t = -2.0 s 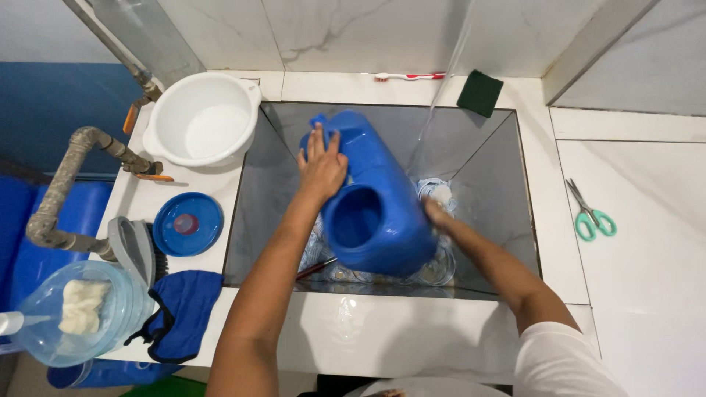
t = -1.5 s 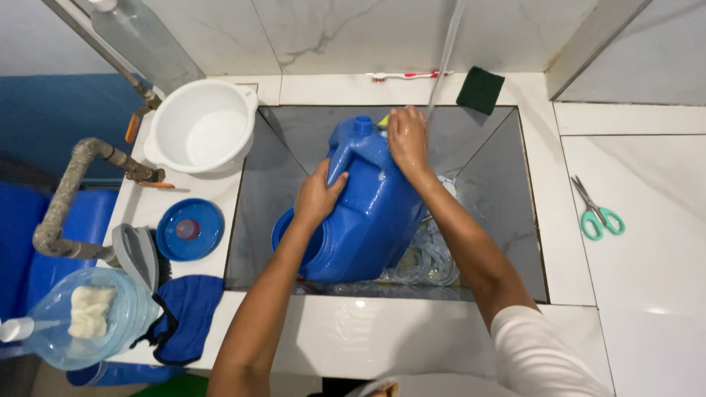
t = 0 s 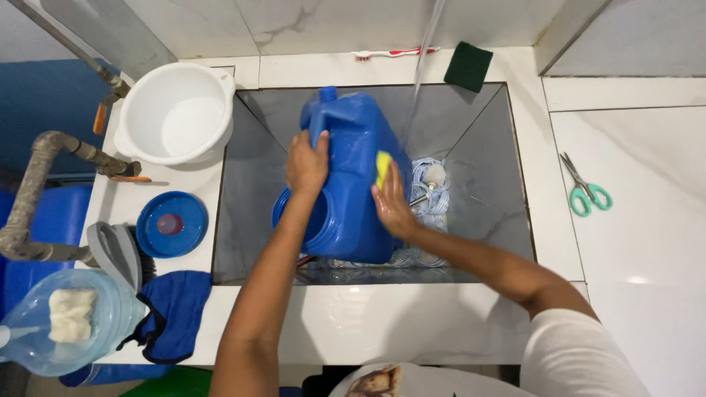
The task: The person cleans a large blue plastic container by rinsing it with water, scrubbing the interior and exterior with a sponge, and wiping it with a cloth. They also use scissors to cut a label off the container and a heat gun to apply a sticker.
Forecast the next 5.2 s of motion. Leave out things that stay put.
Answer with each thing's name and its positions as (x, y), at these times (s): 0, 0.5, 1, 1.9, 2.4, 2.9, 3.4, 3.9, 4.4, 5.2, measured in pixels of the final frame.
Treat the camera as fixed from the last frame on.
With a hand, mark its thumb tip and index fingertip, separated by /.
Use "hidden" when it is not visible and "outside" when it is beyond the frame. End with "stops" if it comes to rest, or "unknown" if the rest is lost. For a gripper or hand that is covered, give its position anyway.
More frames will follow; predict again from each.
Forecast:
large blue plastic container: (347, 180) (359, 186) (391, 183) (383, 180) (376, 185) (372, 184) (381, 177) (388, 187) (356, 185) (270, 158)
yellow sponge with green scouring side: (383, 168) (365, 184) (450, 111) (465, 125) (362, 107) (373, 108) (385, 109) (380, 126) (581, 116) (657, 186)
scissors with mint green handles: (584, 189) (584, 189) (584, 189) (584, 189) (584, 189) (584, 189) (584, 189) (584, 189) (584, 189) (562, 187)
left hand: (326, 137)/(312, 137) (337, 128)/(313, 115) (390, 152)/(365, 146) (375, 169)/(368, 155) (363, 168)/(357, 160) (344, 159)/(341, 154) (384, 157)/(366, 147) (393, 150)/(383, 132) (326, 172)/(318, 156) (142, 161)/(135, 154)
right hand: (377, 189)/(387, 170) (359, 187)/(359, 155) (454, 93)/(442, 102) (451, 112)/(451, 110) (361, 94)/(383, 97) (370, 170)/(393, 154) (392, 66)/(395, 75) (399, 90)/(382, 97) (574, 114)/(585, 107) (540, 180)/(553, 175)

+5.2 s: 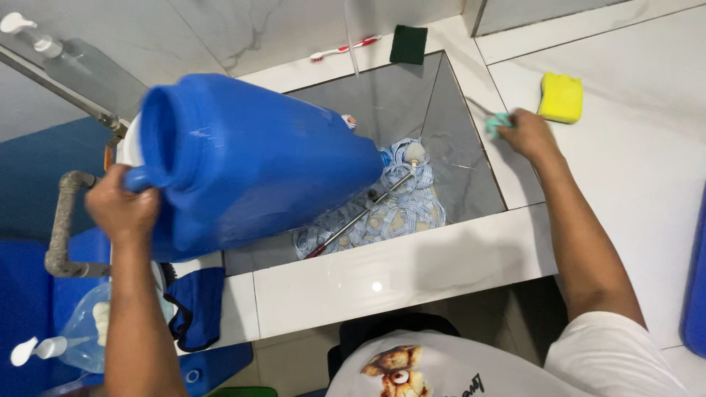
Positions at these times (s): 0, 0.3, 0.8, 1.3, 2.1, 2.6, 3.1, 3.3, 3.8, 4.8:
large blue plastic container: (254, 163) (229, 173) (231, 182) (237, 190) (241, 186) (240, 177) (244, 174) (250, 175) (257, 181) (341, 164)
scissors with mint green handles: (493, 119) (416, 125) (401, 124) (395, 122) (378, 130) (388, 114) (351, 104) (342, 112) (363, 103) (494, 108)
white printed plastic seal label: (349, 121) (342, 127) (350, 137) (360, 144) (365, 144) (350, 120) (349, 113) (347, 117) (376, 130) hidden
left hand: (149, 184)/(142, 179) (108, 183)/(104, 194) (98, 182)/(106, 201) (97, 188)/(107, 198) (105, 184)/(112, 200) (117, 189)/(117, 207) (129, 191)/(124, 197) (136, 192)/(128, 204) (142, 205)/(134, 215) (328, 155)/(320, 163)
right hand: (497, 131)/(508, 125) (420, 140)/(419, 119) (413, 137)/(408, 116) (421, 130)/(411, 110) (412, 132)/(401, 115) (402, 132)/(403, 115) (363, 115)/(369, 107) (356, 119)/(368, 111) (367, 110)/(386, 116) (346, 64)/(341, 76)

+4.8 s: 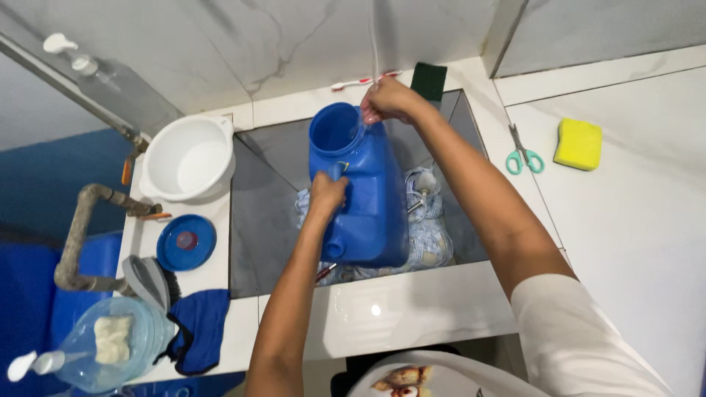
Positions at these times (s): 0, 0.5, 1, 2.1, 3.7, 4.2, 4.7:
large blue plastic container: (359, 190) (370, 195) (392, 183) (331, 167) (278, 124) (350, 148) (376, 111)
left hand: (347, 180)/(338, 186) (367, 174)/(351, 167) (403, 148)/(398, 128) (269, 203)/(283, 210) (178, 219)/(200, 207) (216, 115)/(208, 81) (311, 20)/(307, 14)
right hand: (376, 96)/(370, 107) (377, 95)/(371, 103) (378, 90)/(372, 103) (335, 123)/(333, 85) (354, 22)/(369, 19) (407, 147)/(401, 142) (434, 144)/(432, 136)

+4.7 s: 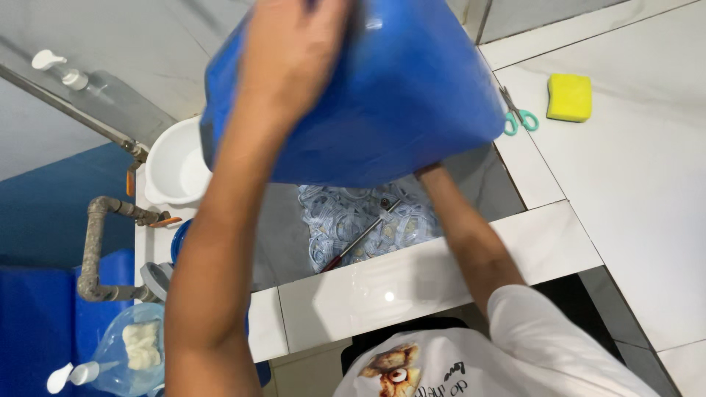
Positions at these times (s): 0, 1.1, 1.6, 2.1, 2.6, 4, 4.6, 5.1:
large blue plastic container: (364, 94) (384, 165) (390, 163) (379, 166) (319, 123) (407, 77) (411, 93) (415, 107)
orange valve lever: (168, 222) (168, 222) (168, 222) (168, 222) (168, 222) hidden (118, 214) (126, 213)
left hand: outside (374, 118)/(364, 112) (378, 114)/(367, 123) (303, 185)/(308, 187) (257, 211)/(283, 205) (143, 198)/(147, 201) (128, 205)/(111, 208) (134, 209)/(106, 209)
right hand: (422, 122)/(419, 114) (361, 71)/(357, 78) (366, 76)/(365, 79) (361, 140)/(370, 102) (316, 1)/outside (368, 145)/(368, 150) (370, 149)/(370, 152) (370, 151)/(371, 153)

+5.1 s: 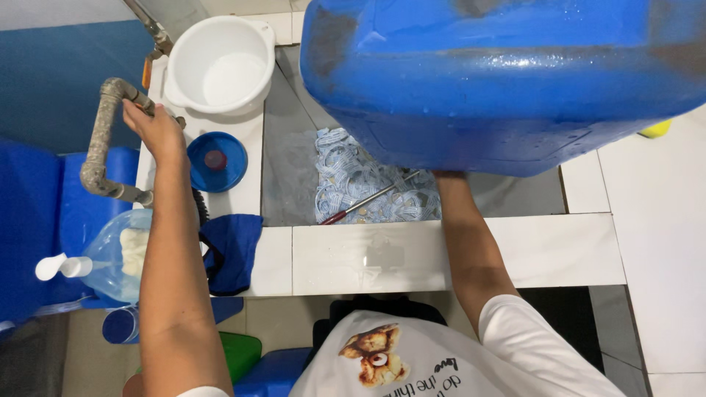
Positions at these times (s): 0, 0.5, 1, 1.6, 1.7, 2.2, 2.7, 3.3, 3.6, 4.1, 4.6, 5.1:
large blue plastic container: (496, 77) (490, 84) (507, 78) (464, 73) (421, 72) (432, 104) (445, 142) (464, 147) (461, 154) (458, 168) (437, 172) (417, 173)
small red screw cap: (215, 160) (215, 160) (215, 160) (215, 160) (215, 160) (215, 160) (215, 160) (323, 100) (371, 73) (445, 32) (394, 101) (336, 178)
orange valve lever: (153, 108) (168, 110) (184, 112) (194, 117) stops
left hand: (157, 106)/(125, 98) (160, 106)/(127, 95) (221, 117)/(181, 95) (319, 76)/(317, 76) (319, 82)/(319, 80) (273, 96)/(273, 84) (391, 112)/(396, 91) (234, 148)/(231, 138) (258, 132)/(252, 122) (439, 20)/(441, 21) (421, 37)/(419, 40) (334, 171)/(333, 179)
right hand: (430, 113)/(428, 116) (432, 111)/(429, 113) (439, 104)/(438, 105) (525, 115)/(536, 115) (547, 115)/(563, 115) (565, 100)/(590, 98) (472, 142)/(482, 117) (483, 133)/(473, 114) (482, 136)/(477, 113) (475, 173)/(484, 136) (440, 163)/(442, 145) (417, 172)/(417, 149)

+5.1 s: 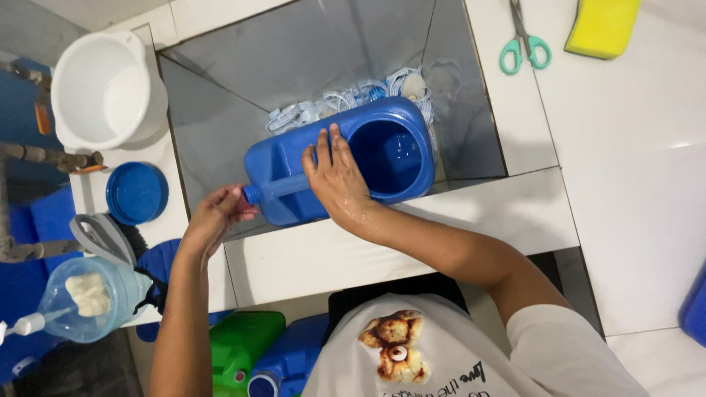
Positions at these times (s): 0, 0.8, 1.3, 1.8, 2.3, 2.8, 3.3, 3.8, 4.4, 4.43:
large blue plastic container: (336, 162) (375, 157) (390, 152) (384, 141) (387, 144) (387, 144) (387, 144) (387, 144) (379, 143) (374, 141)
large round blue lid: (137, 193) (137, 193) (137, 193) (129, 196) (288, 35) outside outside outside outside outside
small red screw cap: (239, 198) (279, 201) (285, 185) (300, 171) (300, 171) (300, 171) (300, 171) (300, 171) (294, 169) (281, 164)
left hand: (239, 189)/(250, 192) (288, 189)/(282, 175) (312, 186)/(299, 170) (174, 186)/(164, 183) (276, 19)/(285, 15) outside outside outside (387, 136)/(369, 138) (382, 136)/(362, 139)
right hand: (323, 170)/(313, 145) (367, 173)/(356, 151) (387, 165)/(375, 145) (407, 147)/(387, 120) outside outside (314, 24)/outside (318, 24)/(322, 9) (319, 21)/(291, 6) (324, 20)/outside

